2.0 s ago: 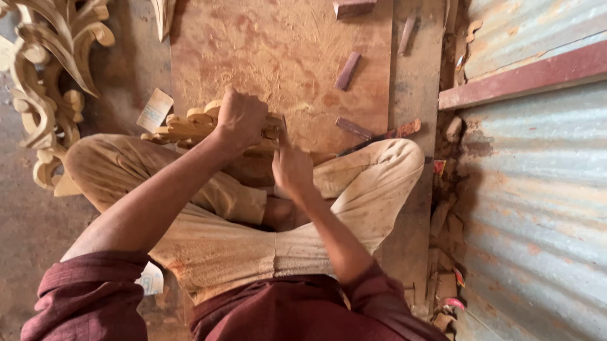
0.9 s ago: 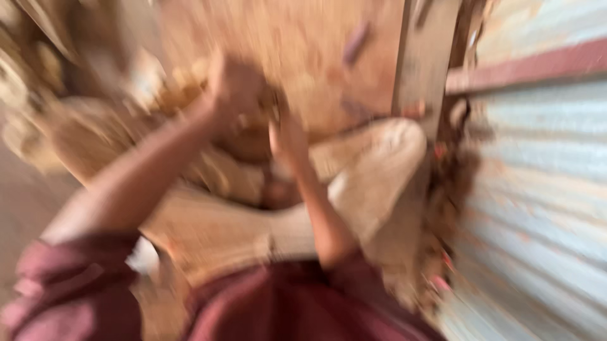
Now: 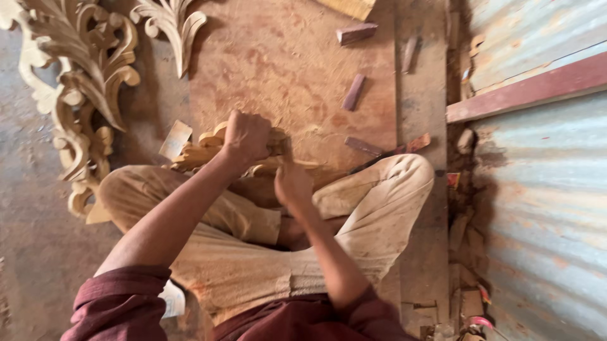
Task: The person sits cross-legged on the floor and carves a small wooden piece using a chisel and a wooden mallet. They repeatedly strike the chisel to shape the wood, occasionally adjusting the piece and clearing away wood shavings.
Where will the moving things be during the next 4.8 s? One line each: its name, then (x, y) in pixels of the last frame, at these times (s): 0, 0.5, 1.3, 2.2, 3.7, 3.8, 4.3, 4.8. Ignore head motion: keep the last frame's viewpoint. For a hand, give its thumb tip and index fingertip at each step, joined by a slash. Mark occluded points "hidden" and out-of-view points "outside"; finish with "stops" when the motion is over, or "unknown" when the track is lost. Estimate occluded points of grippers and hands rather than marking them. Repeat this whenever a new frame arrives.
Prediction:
right hand: (284, 163)/(291, 135) (277, 149)/(278, 140) (280, 154)/(290, 130) (280, 155)/(291, 124) (277, 160)/(291, 132) (277, 159)/(292, 130) (280, 164)/(294, 136) (279, 156)/(286, 129)

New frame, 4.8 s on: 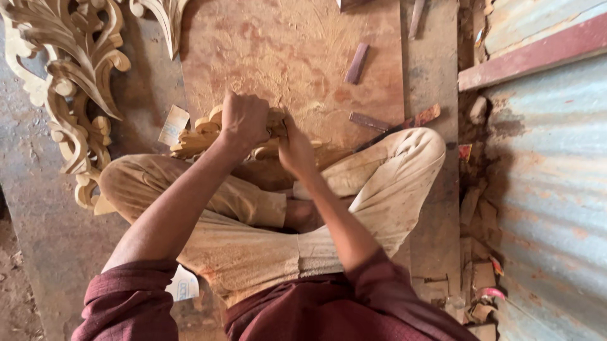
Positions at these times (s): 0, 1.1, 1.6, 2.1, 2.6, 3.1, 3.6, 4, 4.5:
flat dark sanding stick: (285, 127) (283, 130) (285, 129) (283, 127) (285, 121) (293, 129) (292, 131) (293, 141) (291, 134)
right hand: (282, 137)/(287, 108) (280, 138)/(286, 114) (290, 142)/(291, 115) (284, 136)/(290, 111) (288, 137)/(289, 110) (291, 141)/(294, 114) (292, 139)/(286, 135) (288, 141)/(299, 152) (289, 143)/(300, 154)

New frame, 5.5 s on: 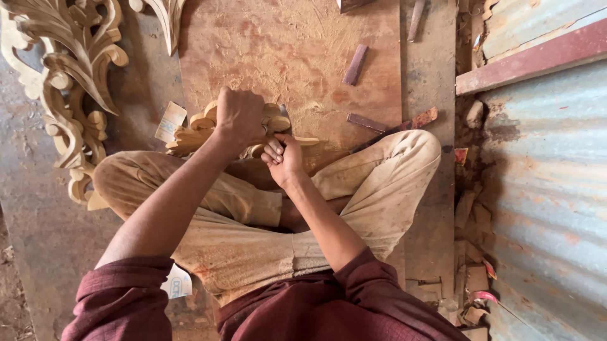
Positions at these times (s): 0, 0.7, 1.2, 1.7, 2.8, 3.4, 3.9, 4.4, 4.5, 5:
carved wooden leaf ornament: (225, 134) (224, 134) (227, 130) (206, 87) (224, 105) (226, 106) (221, 95) (139, 133) (148, 128) (204, 133)
flat dark sanding stick: (285, 125) (285, 124) (330, 116) (337, 114) (331, 115) (331, 115) (330, 116) (331, 116) (331, 115) (336, 115)
left hand: (257, 126)/(249, 121) (255, 124)/(243, 122) (239, 110)/(233, 95) (215, 91)/(200, 91) (221, 143)/(232, 123) (221, 147)/(233, 128) (198, 98)/(206, 97) (211, 104)/(187, 100) (209, 105)/(185, 99) (231, 123)/(204, 116)
right hand: (276, 132)/(283, 144) (276, 135)/(281, 144) (326, 134)/(328, 115) (330, 129)/(335, 108) (327, 131)/(326, 113) (327, 130)/(326, 111) (327, 131)/(327, 110) (326, 131)/(327, 109) (326, 129)/(326, 109) (329, 130)/(336, 105)

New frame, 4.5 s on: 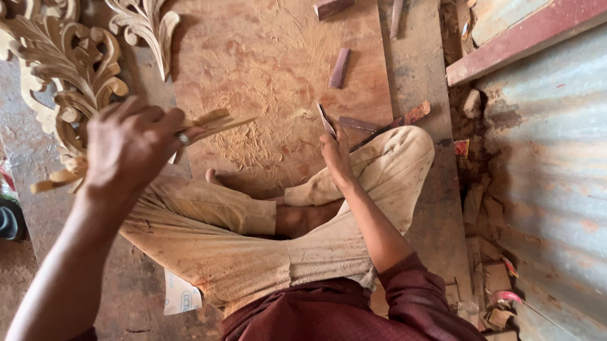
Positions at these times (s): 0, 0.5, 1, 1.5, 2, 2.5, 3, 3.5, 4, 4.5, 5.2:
carved wooden leaf ornament: (140, 150) (191, 150) (189, 157) (195, 159) (201, 152) (204, 151) (203, 148) stops
flat dark sanding stick: (326, 120) (331, 120) (301, 140) (266, 158) (276, 144) (270, 137) (263, 138) stops
left hand: (196, 123)/(174, 120) (215, 137)/(190, 133) (227, 137)/(205, 136) (225, 141)/(216, 135) (253, 154)/(232, 143) (250, 141)/(235, 132) (243, 130)/(239, 119) (249, 134)/(243, 115) (244, 131)/(241, 113) (244, 131)/(240, 115) (241, 129)/(238, 117)
right hand: (322, 134)/(321, 115) (325, 135)/(330, 110) (297, 142)/(295, 125) (260, 161)/(261, 138) (268, 144)/(269, 132) (266, 132)/(252, 132) (264, 130)/(256, 133) (268, 136)/(261, 131) (268, 132)/(263, 130) (267, 133)/(262, 129) (264, 135)/(261, 131)

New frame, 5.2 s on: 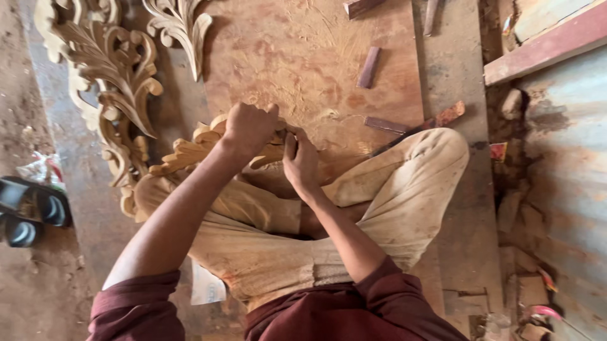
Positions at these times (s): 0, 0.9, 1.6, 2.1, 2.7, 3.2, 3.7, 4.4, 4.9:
carved wooden leaf ornament: (228, 145) (228, 146) (221, 147) (246, 134) (250, 130) (251, 132) (253, 131) (266, 119) (255, 132)
flat dark sanding stick: (289, 140) (289, 141) (286, 144) (302, 130) (299, 117) (304, 117) (304, 117) (309, 101) (305, 114)
left hand: (267, 128)/(264, 117) (264, 134)/(260, 119) (260, 146)/(267, 122) (269, 123)/(266, 116) (285, 124)/(277, 109) (282, 124)/(271, 98) (280, 120)/(268, 91) (301, 103)/(288, 91) (292, 119)/(281, 103)
right hand: (289, 134)/(287, 130) (289, 134)/(286, 128) (279, 145)/(286, 127) (298, 133)/(298, 111) (306, 126)/(298, 101) (309, 123)/(301, 108) (319, 128)/(307, 97) (305, 112)/(301, 90) (308, 121)/(302, 102)

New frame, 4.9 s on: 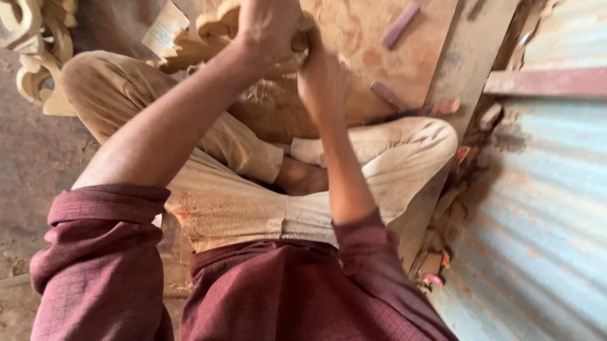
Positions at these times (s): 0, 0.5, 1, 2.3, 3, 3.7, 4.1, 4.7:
carved wooden leaf ornament: (237, 45) (240, 45) (236, 41) (246, 56) (252, 82) (257, 70) (255, 76) (255, 82)
flat dark sanding stick: (305, 49) (305, 50) (300, 48) (382, 79) (372, 78) stops
left hand: (287, 48)/(280, 22) (285, 42)/(276, 8) (278, 47)/(274, 5) (272, 52)/(246, 32) (264, 74)/(266, 72) (272, 83)/(312, 79) (280, 90)/(312, 81) (292, 97)/(312, 80)
right hand: (307, 58)/(308, 32) (310, 66)/(312, 26) (300, 61)/(307, 31) (379, 97)/(392, 71) (371, 97)/(382, 71) stops

